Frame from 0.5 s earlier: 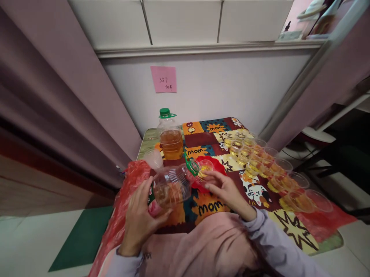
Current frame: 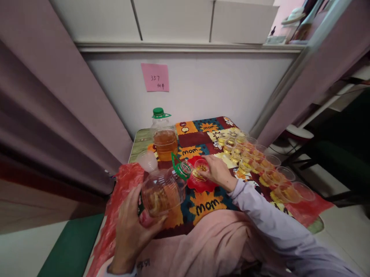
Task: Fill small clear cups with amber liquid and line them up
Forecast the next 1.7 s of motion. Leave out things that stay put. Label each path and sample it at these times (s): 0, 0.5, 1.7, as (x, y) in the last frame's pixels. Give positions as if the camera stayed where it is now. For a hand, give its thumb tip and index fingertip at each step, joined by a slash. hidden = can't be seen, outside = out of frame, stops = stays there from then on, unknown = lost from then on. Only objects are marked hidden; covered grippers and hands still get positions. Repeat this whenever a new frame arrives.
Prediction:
small clear plastic cup: (200, 169) (200, 168) (262, 178)
right hand: (199, 171)/(201, 159) (198, 171)/(202, 157) (256, 179)/(267, 162)

